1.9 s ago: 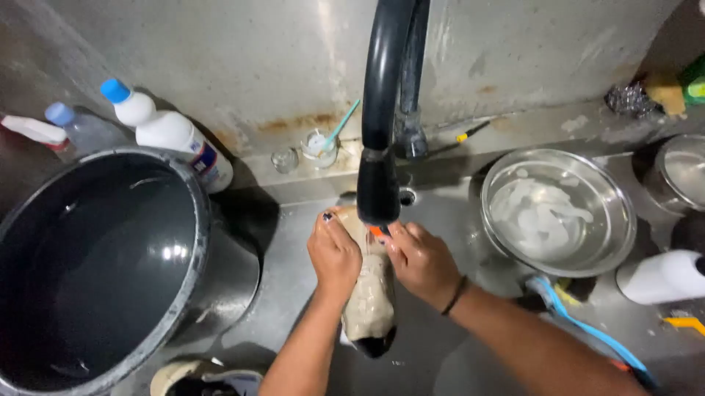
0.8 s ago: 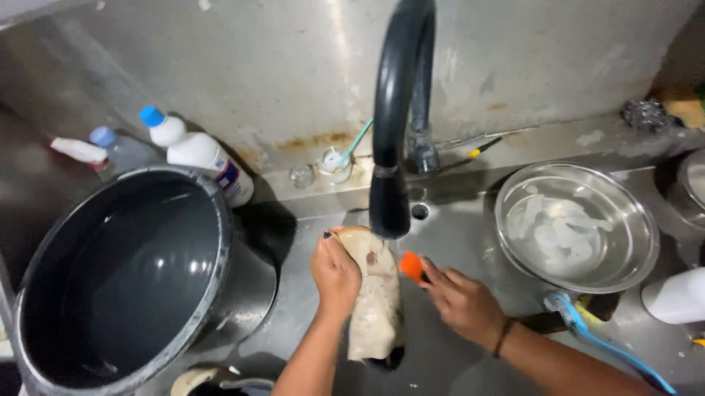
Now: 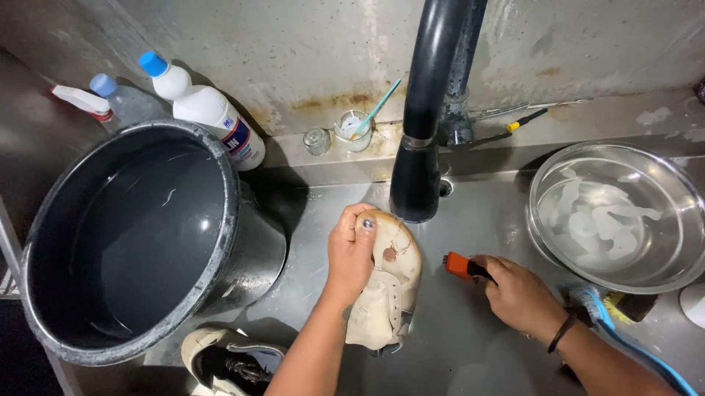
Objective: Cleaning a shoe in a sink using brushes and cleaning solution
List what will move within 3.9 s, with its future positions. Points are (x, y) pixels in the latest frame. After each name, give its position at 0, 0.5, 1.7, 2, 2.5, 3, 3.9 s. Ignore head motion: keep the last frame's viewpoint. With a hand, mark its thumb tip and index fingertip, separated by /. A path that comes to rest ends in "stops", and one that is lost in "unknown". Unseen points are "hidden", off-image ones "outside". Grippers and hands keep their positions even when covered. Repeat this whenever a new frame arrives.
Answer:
beige sneaker with stained toe: (384, 286) (385, 286) (386, 288) (389, 289) (390, 284) (392, 285) (376, 315)
orange and black scrub brush: (464, 266) (467, 269) (472, 282) (472, 282) (474, 285) (474, 276) (395, 263)
left hand: (369, 220)/(375, 214) (391, 248)/(377, 214) (390, 255)/(384, 210) (392, 258)/(388, 206) (389, 245)/(381, 202) (369, 216)/(375, 209) (362, 242)/(376, 248)
right hand: (494, 282)/(472, 258) (495, 284)/(477, 262) (498, 294)/(482, 280) (500, 295)/(482, 281) (505, 296)/(483, 281) (487, 285)/(483, 264) (409, 261)/(424, 265)

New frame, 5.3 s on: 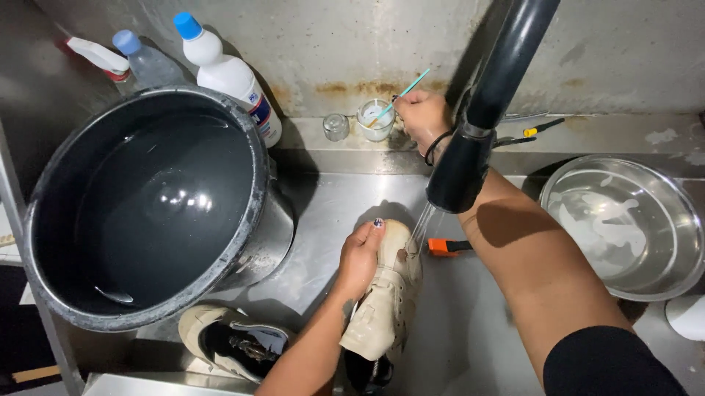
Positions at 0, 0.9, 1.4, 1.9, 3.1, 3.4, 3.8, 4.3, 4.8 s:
beige sneaker with stained toe: (381, 304) (361, 281) stops
thin teal paintbrush: (399, 98) (387, 186) (384, 181) (380, 181) (401, 110) (410, 128) (382, 176) (384, 183) (393, 172)
left hand: (379, 226)/(389, 231) (334, 208)/(348, 221) (333, 207)/(347, 221) (334, 207)/(348, 219) (336, 205)/(352, 215) (335, 206)/(350, 215) stops
right hand: (397, 102)/(399, 102) (386, 184)/(388, 175) (380, 183)/(380, 177) (374, 185)/(373, 178) (401, 112)/(400, 113) (407, 125)/(406, 125) (377, 171)/(377, 169) (379, 181)/(378, 179) (387, 169)/(387, 167)

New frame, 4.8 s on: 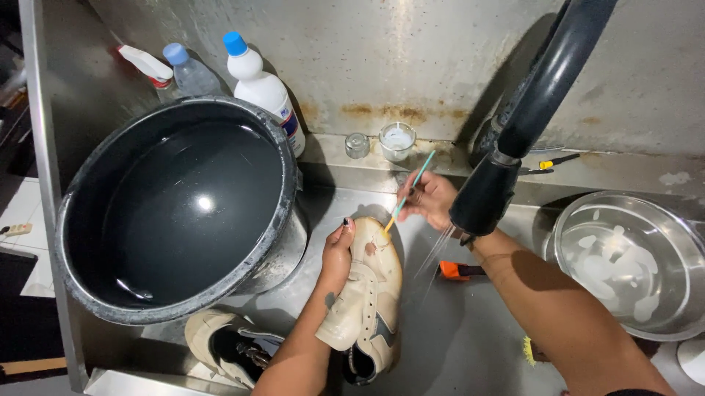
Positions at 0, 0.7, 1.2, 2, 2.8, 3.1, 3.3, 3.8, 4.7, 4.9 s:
beige sneaker with stained toe: (367, 298) (372, 297) (380, 307) (397, 326) (394, 332) (392, 337) (391, 337) stops
orange and black scrub brush: (458, 271) (458, 271) (458, 271) (424, 276) (437, 287) (437, 286) (431, 257) (437, 275) (443, 303) (459, 281)
thin teal paintbrush: (410, 191) (430, 146) (438, 136) stops
left hand: (347, 224)/(359, 227) (353, 222)/(367, 227) (370, 224)/(384, 228) (380, 245)/(385, 257) (385, 255)/(388, 259) (385, 260)/(386, 261) (384, 260)/(385, 261) (385, 260)/(390, 263) stops
right hand: (403, 188)/(403, 186) (424, 144)/(421, 148) (446, 185)/(446, 176) (430, 295)/(422, 268) (441, 308)/(435, 284) (440, 309)/(430, 281) (428, 274)/(419, 249) (429, 284)/(418, 254) (451, 323)/(436, 307) (462, 299)/(458, 271)

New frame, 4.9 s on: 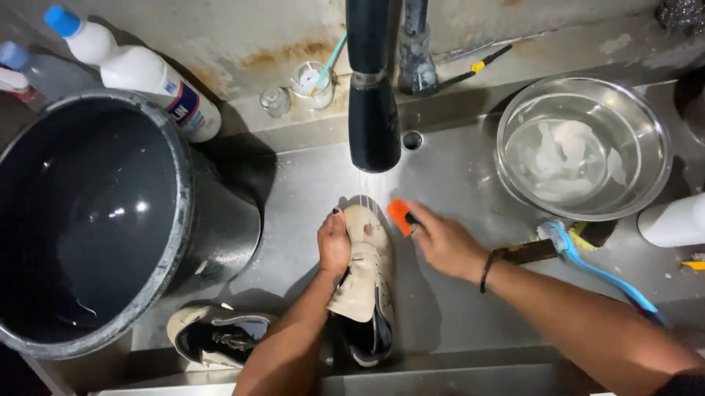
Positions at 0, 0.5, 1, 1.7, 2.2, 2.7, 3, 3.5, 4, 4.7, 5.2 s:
orange and black scrub brush: (402, 217) (375, 203) (402, 244) (394, 198) (391, 201) (394, 199) (393, 200) (393, 205) (399, 204) (400, 202) (405, 201)
left hand: (338, 212)/(350, 215) (338, 211)/(351, 215) (337, 213)/(352, 217) (352, 201)/(365, 195) (378, 237)/(370, 187) (374, 224)/(378, 189) (374, 223)/(379, 198) (379, 232)/(384, 203) (376, 234)/(381, 198) (376, 233)/(373, 196) (382, 237)/(375, 205)
right hand: (415, 231)/(408, 205) (383, 213)/(375, 189) (419, 259)/(406, 230) (385, 229)/(382, 217) (378, 243)/(374, 218) (385, 235)/(383, 211) (386, 237)/(380, 211) (377, 240)/(374, 216) (382, 238)/(382, 216) (391, 239)/(389, 218) (399, 241)/(391, 219)

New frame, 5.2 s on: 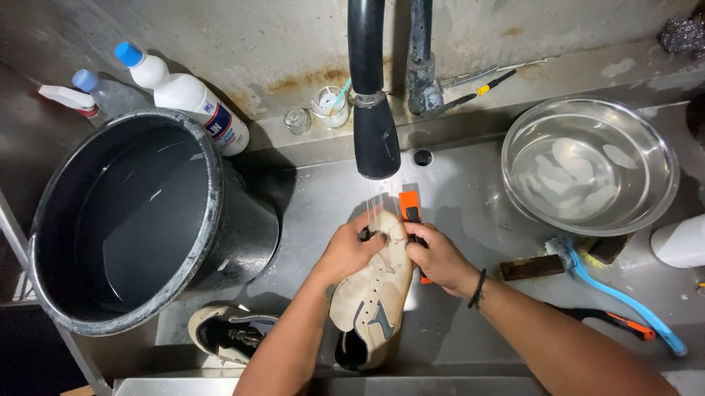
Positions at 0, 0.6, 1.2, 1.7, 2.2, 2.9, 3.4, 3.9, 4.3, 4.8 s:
beige sneaker with stained toe: (372, 290) (375, 289) (376, 288) (376, 291) (349, 260) (350, 258) (351, 258) (353, 261) (353, 259) (360, 265)
orange and black scrub brush: (412, 212) (412, 212) (412, 214) (410, 212) (416, 218) (392, 203) (387, 212) (367, 231) (386, 223) (403, 206)
left hand: (388, 244)/(383, 215) (389, 241)/(380, 206) (392, 242)/(382, 206) (405, 271)/(367, 217) (370, 296)/(350, 241) (356, 276)/(337, 252) (357, 275)/(336, 250) (356, 278)/(338, 249) (357, 277)/(338, 248) (372, 265)/(352, 231)
right hand: (405, 249)/(399, 229) (405, 248)/(400, 227) (403, 247)/(398, 224) (398, 244)/(389, 220) (427, 229)/(418, 212) (402, 209)/(403, 213) (399, 221)/(399, 222) (378, 245)/(379, 248) (400, 237)/(400, 239) (411, 219)/(404, 199)

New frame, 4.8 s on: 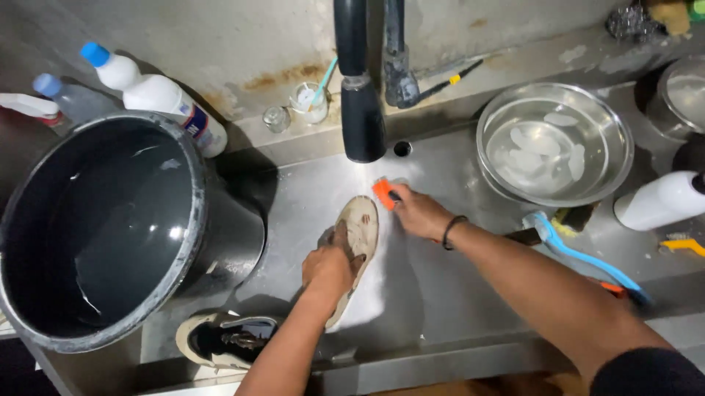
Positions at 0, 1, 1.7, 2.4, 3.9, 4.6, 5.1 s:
beige sneaker with stained toe: (350, 255) (364, 254) (365, 256) (365, 255) (348, 260) (368, 237) (362, 254)
orange and black scrub brush: (388, 195) (381, 235) (384, 235) (376, 213) (351, 213) (392, 198) (358, 228)
left hand: (363, 254)/(339, 223) (353, 234)/(342, 217) (354, 235)/(343, 217) (355, 233)/(344, 215) (359, 277)/(323, 244) (349, 237)/(330, 215) (330, 244)/(328, 235)
right hand: (397, 206)/(388, 188) (397, 250)/(378, 225) (398, 241)/(382, 234) (389, 232)/(377, 212) (353, 197)/(368, 203) (401, 198)/(413, 203) (377, 225)/(385, 224)

